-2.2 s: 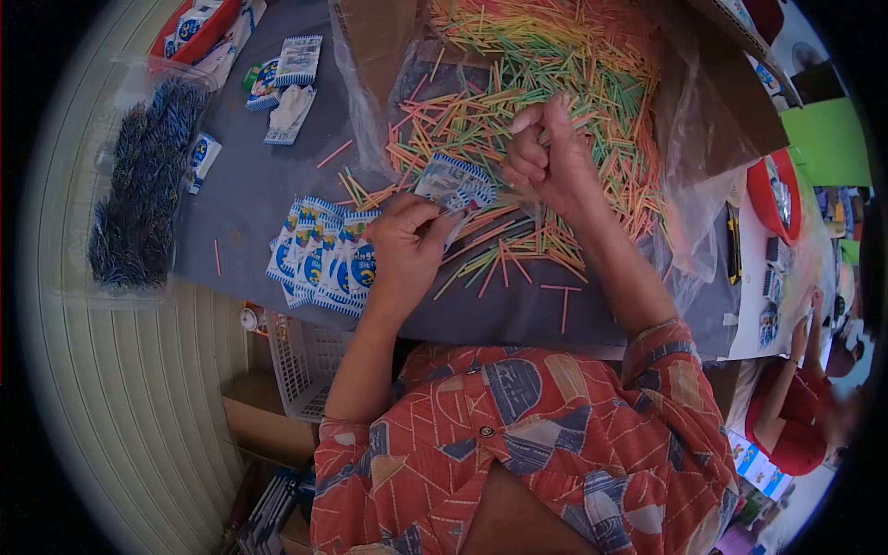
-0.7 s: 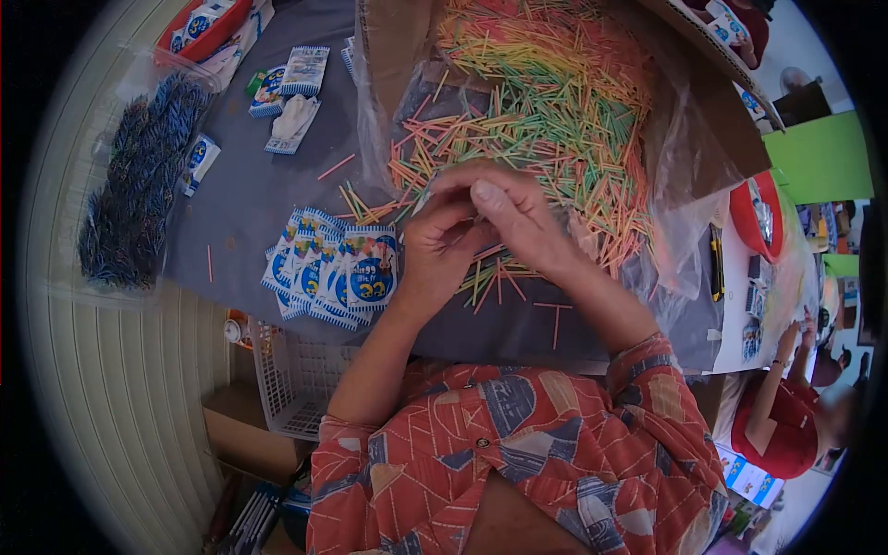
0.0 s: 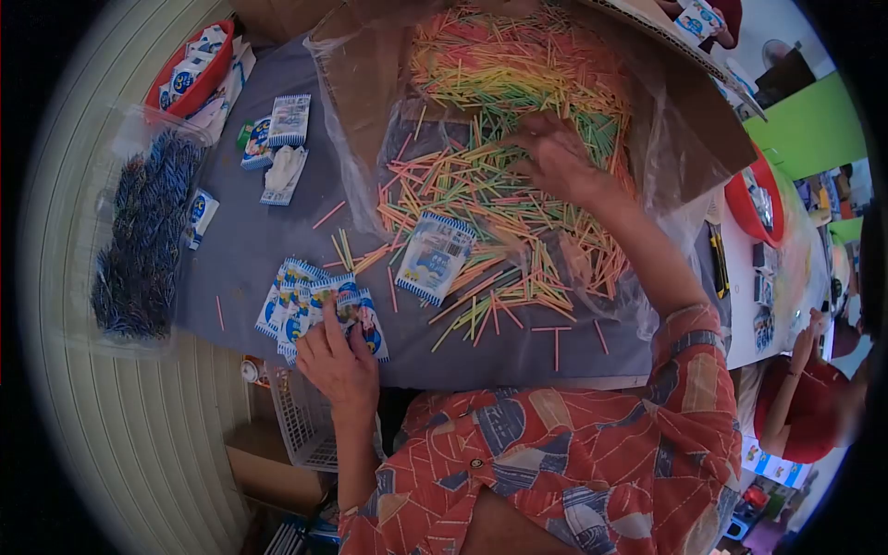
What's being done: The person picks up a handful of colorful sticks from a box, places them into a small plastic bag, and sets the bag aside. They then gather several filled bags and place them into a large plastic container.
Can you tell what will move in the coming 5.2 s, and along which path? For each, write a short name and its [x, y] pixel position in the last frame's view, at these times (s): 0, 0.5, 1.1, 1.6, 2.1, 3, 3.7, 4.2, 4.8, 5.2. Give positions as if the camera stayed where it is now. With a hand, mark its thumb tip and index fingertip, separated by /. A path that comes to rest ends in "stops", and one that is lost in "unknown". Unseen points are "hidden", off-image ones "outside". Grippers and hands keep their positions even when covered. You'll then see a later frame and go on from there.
blue and white plastic bag: [340, 300] [358, 327] [358, 327] [358, 327] [358, 327] [358, 327] [358, 327] [358, 327] [358, 327] hidden
blue and white plastic bag: [434, 258] [440, 236] [443, 249] [431, 255] [449, 257] [436, 260] [441, 250] [464, 225] [460, 245] [374, 319]
handful of colorful sticks: hidden hidden [512, 128] [521, 129] [578, 145] [527, 212] [508, 203] [513, 181] hidden hidden
left hand: [352, 326]/[341, 312] [452, 282]/[439, 268] [442, 286]/[440, 280] [437, 290]/[434, 278] [431, 285]/[433, 272] [444, 276]/[433, 263] [448, 269]/[438, 255] [472, 245]/[466, 226] [459, 264]/[459, 247] [375, 327]/[357, 303]
right hand: [523, 165]/[506, 142] [512, 153]/[482, 143] [531, 146]/[506, 123] [497, 122]/[486, 132] [559, 115]/[528, 128] [535, 172]/[452, 191] [500, 173]/[442, 187] [482, 140]/[431, 168] [478, 156]/[438, 151] [517, 197]/[502, 147]

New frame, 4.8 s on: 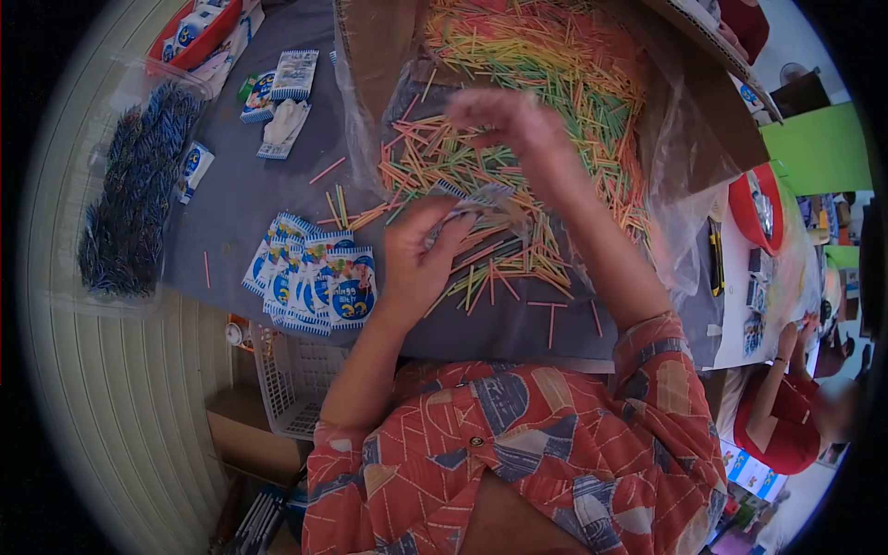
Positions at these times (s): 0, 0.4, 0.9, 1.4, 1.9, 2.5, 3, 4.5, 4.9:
blue and white plastic bag: [469, 203] [370, 276] [363, 279] [363, 279] [363, 279] [363, 279] [363, 279] hidden hidden
blue and white plastic bag: hidden [440, 225] [440, 209] [446, 203] [456, 202] [501, 175] [512, 177] [363, 279] [363, 279]
blue and white plastic bag: hidden hidden hidden hidden hidden hidden [423, 219] [454, 203] [453, 200]
handful of colorful sticks: hidden hidden hidden [568, 93] [594, 111] [602, 150] [567, 136] hidden hidden
left hand: [463, 226]/[464, 207] [369, 286]/[352, 259] [452, 247]/[451, 231] [441, 239]/[445, 225] [449, 230]/[441, 222] [498, 205]/[497, 190] [511, 200]/[509, 183] [451, 248]/[449, 230] [452, 239]/[444, 227]
right hand: [497, 112]/[453, 106] [524, 167]/[512, 116] [543, 120]/[530, 95] [532, 89]/[514, 88] [553, 93]/[508, 106] [580, 126]/[495, 145] [533, 146]/[474, 146] [511, 225]/[516, 201] [521, 183]/[534, 182]

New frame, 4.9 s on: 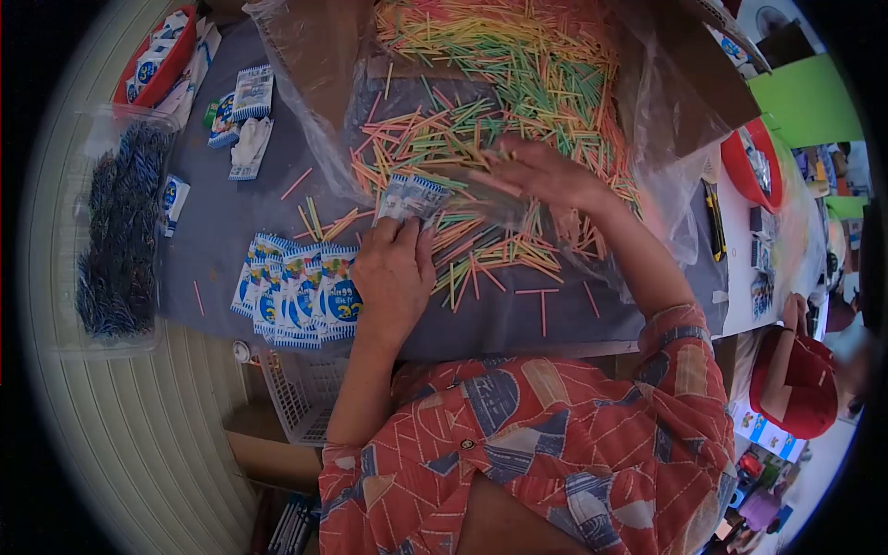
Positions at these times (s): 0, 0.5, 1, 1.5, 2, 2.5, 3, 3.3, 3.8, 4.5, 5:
blue and white plastic bag: [411, 201] [415, 211] [414, 210] [416, 210] [415, 215] [434, 194] [464, 179] [475, 167] [391, 287] [344, 291] [344, 291]
blue and white plastic bag: hidden hidden hidden hidden hidden hidden hidden hidden [408, 223] [412, 206] [412, 203]
handful of colorful sticks: hidden hidden hidden [538, 62] [525, 82] [526, 135] [503, 139] hidden hidden hidden hidden
handful of colorful sticks: hidden hidden hidden hidden hidden hidden hidden hidden hidden outside [498, 14]
left hand: [425, 237]/[416, 226] [427, 249]/[422, 235] [420, 246]/[417, 232] [410, 246]/[411, 232] [404, 232]/[399, 227] [443, 213]/[433, 206] [457, 196]/[450, 179] [475, 196]/[468, 174] [394, 300]/[384, 281] [424, 244]/[420, 232] [412, 239]/[412, 224]
right hand: [491, 168]/[507, 165] [544, 96]/[550, 92] [555, 105]/[542, 94] [519, 77]/[526, 82] [497, 74]/[481, 91] [492, 104]/[441, 120] [466, 139]/[415, 154] [482, 108]/[425, 101] [462, 122]/[446, 127] [458, 12]/outside outside/[455, 9]

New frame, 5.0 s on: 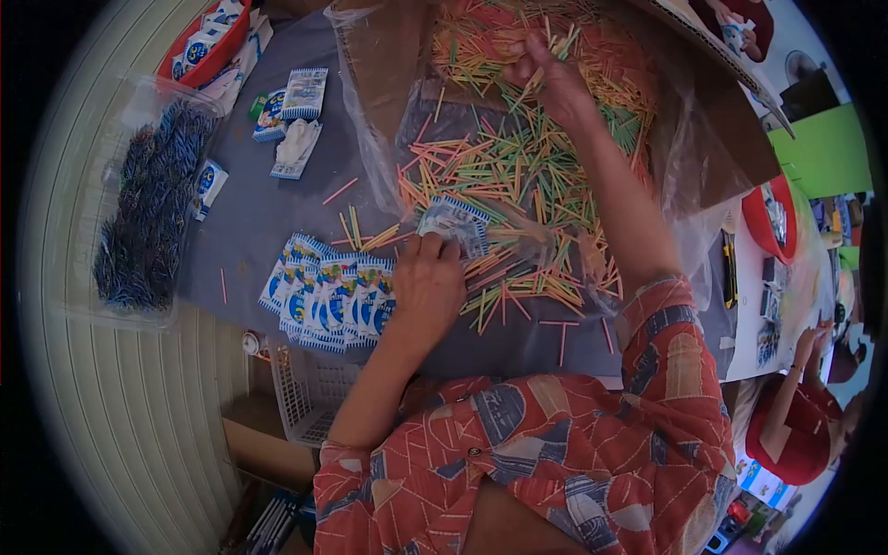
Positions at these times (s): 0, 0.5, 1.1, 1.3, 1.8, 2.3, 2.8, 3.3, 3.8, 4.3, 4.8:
blue and white plastic bag: [452, 226] [468, 215] [491, 205] [506, 187] [410, 299] [393, 311] [393, 311] [393, 311] [393, 311] [393, 311] hidden
blue and white plastic bag: hidden hidden hidden hidden [449, 242] [455, 222] [462, 216] [470, 228] [481, 215] [512, 206] [423, 315]
handful of colorful sticks: [552, 55] [595, 90] [538, 179] hidden hidden hidden hidden hidden hidden hidden hidden
handful of colorful sticks: hidden hidden hidden hidden hidden hidden [524, 49] [563, 116] [551, 171] [563, 179] hidden
left hand: [451, 261]/[453, 247] [470, 237]/[459, 232] [502, 225]/[496, 212] [508, 218]/[501, 200] [415, 322]/[414, 305] [463, 263]/[457, 242] [471, 253]/[462, 246] [458, 238]/[451, 242] [477, 235]/[472, 224] [501, 230]/[499, 206] [418, 321]/[416, 312]
right hand: [529, 38]/[512, 44] [564, 83]/[545, 100] [499, 183]/[465, 175] [507, 151]/[469, 141] [502, 99]/[501, 97] [473, 50]/[475, 47] [507, 55]/[498, 70] [544, 91]/[507, 106] [531, 140]/[464, 168] [515, 164]/[456, 173] [467, 333]/[450, 311]

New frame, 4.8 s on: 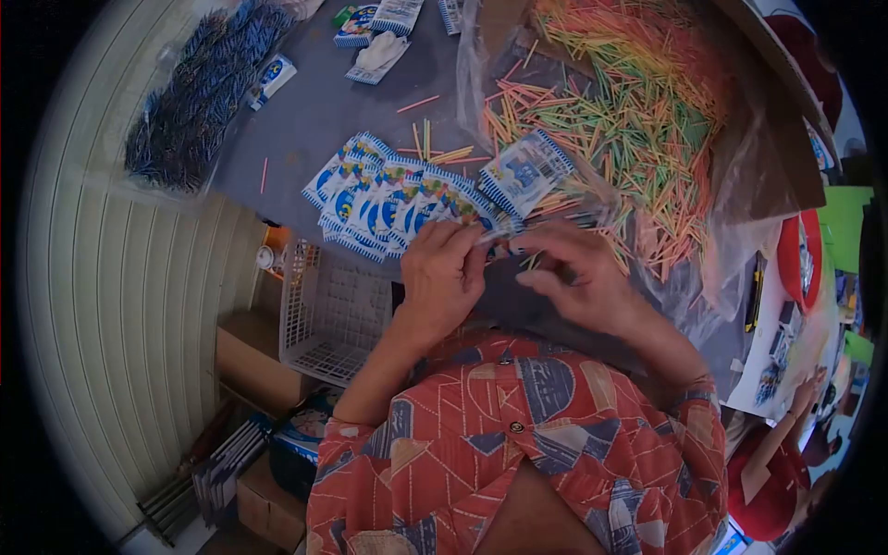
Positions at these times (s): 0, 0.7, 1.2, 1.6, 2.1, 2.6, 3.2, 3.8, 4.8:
blue and white plastic bag: [488, 232] [424, 234] [406, 234] [408, 247] hidden hidden hidden hidden hidden
bunch of filled blue and white bags: [395, 201] [388, 206] [394, 205] [384, 230] [388, 233] [394, 230] [376, 219] [398, 221] [401, 204]
left hand: [480, 239]/[482, 228] [343, 147]/[324, 162] [392, 210]/[365, 186] [374, 251]/[335, 237] [367, 274]/[302, 184] [378, 261]/[327, 150] [357, 244]/[287, 174] [402, 257]/[319, 166] [384, 255]/[354, 148]
right hand: [534, 258]/[525, 228] [437, 256]/[448, 219] [416, 246]/[427, 209] [411, 264]/[430, 190] [400, 280]/[416, 160] [390, 274]/[394, 169] [389, 267]/[380, 185] [387, 263]/[395, 168] [398, 258]/[412, 165]

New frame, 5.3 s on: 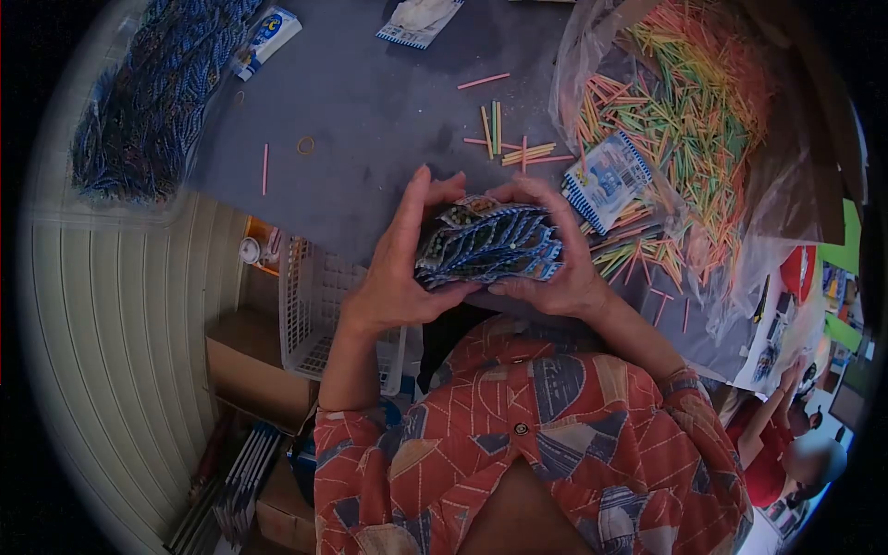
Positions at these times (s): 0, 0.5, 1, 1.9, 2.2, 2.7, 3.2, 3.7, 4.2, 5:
bunch of filled blue and white bags: [488, 243] [496, 223] [495, 237] [473, 234] [469, 220] [262, 67] hidden outside outside outside
left hand: [478, 284]/[420, 161] [481, 290]/[431, 149] [474, 280]/[419, 145] [472, 266]/[465, 194] [479, 253]/[440, 178] [312, 116]/[157, 36] outside outside/[163, 1] stops
right hand: [492, 291]/[516, 177] [496, 272]/[524, 165] [496, 282]/[528, 170] [489, 272]/[448, 175] [487, 256]/[446, 184] [312, 74]/[223, 40] unknown

